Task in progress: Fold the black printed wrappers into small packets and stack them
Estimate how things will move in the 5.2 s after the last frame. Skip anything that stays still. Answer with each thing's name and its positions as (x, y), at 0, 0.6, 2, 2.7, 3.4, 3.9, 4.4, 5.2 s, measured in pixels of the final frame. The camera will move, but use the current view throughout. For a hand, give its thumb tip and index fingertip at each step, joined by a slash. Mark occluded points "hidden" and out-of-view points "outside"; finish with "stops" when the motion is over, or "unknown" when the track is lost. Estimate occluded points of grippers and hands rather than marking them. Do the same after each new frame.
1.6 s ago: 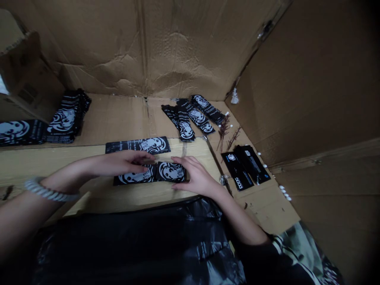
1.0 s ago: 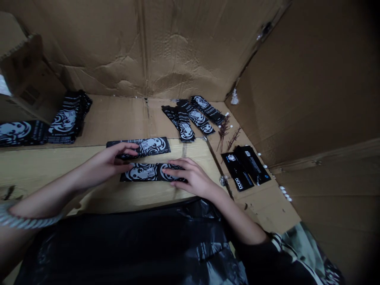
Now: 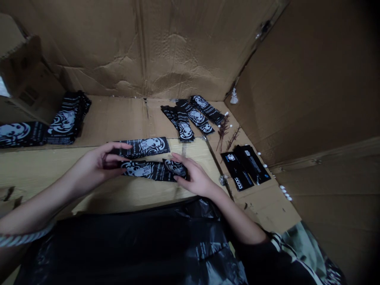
folded black printed wrapper packet: (175, 169) (169, 171) (174, 172) (173, 172) (175, 170) (167, 173) (165, 174) (164, 173)
black wrapper with white print: (147, 170) (125, 189) (129, 177) (124, 177) (116, 177) (116, 177) (116, 177) (130, 176)
left hand: (128, 168)/(129, 148) (94, 182)/(94, 195) (109, 173)/(110, 163) unknown
right hand: (175, 176)/(169, 153) (179, 173)/(176, 147) (187, 174)/(181, 146) (187, 171)/(182, 157) (185, 171)/(180, 156) (183, 171)/(179, 157) (177, 173)/(177, 157) (176, 184)/(173, 163)

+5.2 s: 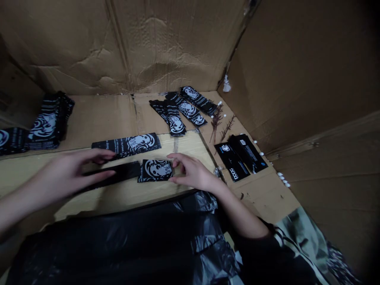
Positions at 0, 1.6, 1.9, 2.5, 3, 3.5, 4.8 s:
black wrapper with white print: (113, 176) (96, 185) (84, 191) (31, 175) (55, 172) (80, 167) hidden
left hand: (125, 170)/(125, 155) (82, 198)/(76, 189) unknown
right hand: (170, 180)/(165, 159) (158, 183)/(150, 158) (130, 179)/(120, 162) (96, 179)/(91, 173) (148, 182)/(142, 158) (149, 172)/(145, 148) (157, 184)/(149, 159)

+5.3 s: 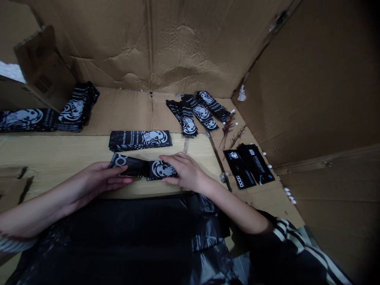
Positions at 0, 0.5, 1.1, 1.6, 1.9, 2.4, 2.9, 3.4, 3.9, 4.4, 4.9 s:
black wrapper with white print: hidden (132, 170) (136, 170) (140, 168) (158, 170) (164, 167) hidden hidden hidden hidden hidden
right hand: (162, 179)/(157, 158) (158, 179)/(154, 158) (162, 178)/(149, 170) (165, 183)/(152, 178) (168, 182)/(161, 179) (179, 163)/(175, 164) (177, 170)/(168, 171) (179, 168)/(171, 172) (173, 190)/(170, 171) (169, 182)/(166, 162) (172, 180)/(181, 153)

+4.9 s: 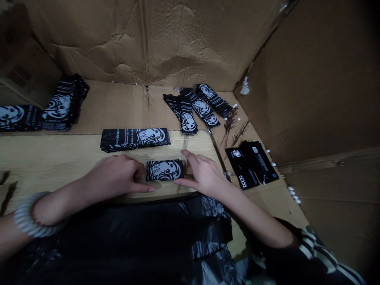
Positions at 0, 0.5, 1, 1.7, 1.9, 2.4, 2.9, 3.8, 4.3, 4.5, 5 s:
folded black printed wrapper packet: (164, 170) (165, 169) (165, 168) (166, 169) (167, 170) (165, 168) (155, 165) (140, 167) (142, 167) stops
black wrapper with white print: hidden hidden hidden hidden hidden hidden hidden (136, 137) (139, 136) (141, 137) (168, 143)
left hand: (154, 187)/(134, 182) (154, 184)/(137, 179) (158, 179)/(154, 158) (163, 166)/(167, 148) (163, 167)/(169, 151) (165, 174)/(168, 151) (156, 173)/(150, 157) (120, 143)/(117, 130) (143, 177)/(148, 155) (144, 175)/(153, 155) (143, 172)/(152, 152)
right hand: (171, 182)/(180, 152) (171, 179)/(174, 150) (171, 179)/(171, 152) (167, 170)/(164, 154) (167, 171)/(164, 155) (168, 173)/(165, 153) (157, 169)/(159, 151) (154, 144)/(149, 122) (166, 143)/(159, 126) (169, 142)/(161, 127) (192, 150)/(184, 137)

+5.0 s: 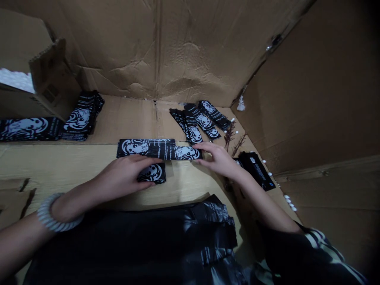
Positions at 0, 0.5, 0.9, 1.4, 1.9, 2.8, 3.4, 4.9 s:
black wrapper with white print: (175, 153) (172, 156) (173, 153) (181, 161) (161, 163) (174, 169) (154, 170) (151, 172)
left hand: (152, 180)/(159, 161) (145, 173)/(154, 150) (136, 173)/(141, 147) (135, 178)/(133, 161) (137, 181)/(132, 158) (160, 185)/(156, 161) (138, 186)/(138, 161) (141, 173)/(133, 167)
right hand: (196, 160)/(190, 147) (201, 162)/(189, 156) (201, 154)/(195, 154) (198, 147)/(206, 151) (183, 154)/(189, 152) (177, 168)/(180, 160) (164, 178)/(159, 165) (160, 186)/(155, 154)

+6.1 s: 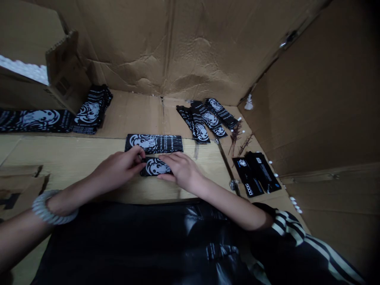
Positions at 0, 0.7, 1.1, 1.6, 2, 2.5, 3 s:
left hand: (147, 164)/(143, 160) (153, 165)/(155, 154) (162, 182)/(161, 160) (159, 194)/(159, 161) (161, 195)/(159, 158) (157, 186)/(161, 157) (149, 151)/(153, 133)
right hand: (155, 176)/(155, 158) (156, 176)/(158, 158) (160, 177)/(156, 156) (162, 192)/(162, 163) (163, 183)/(162, 162) (177, 157)/(176, 149) (160, 177)/(162, 157)

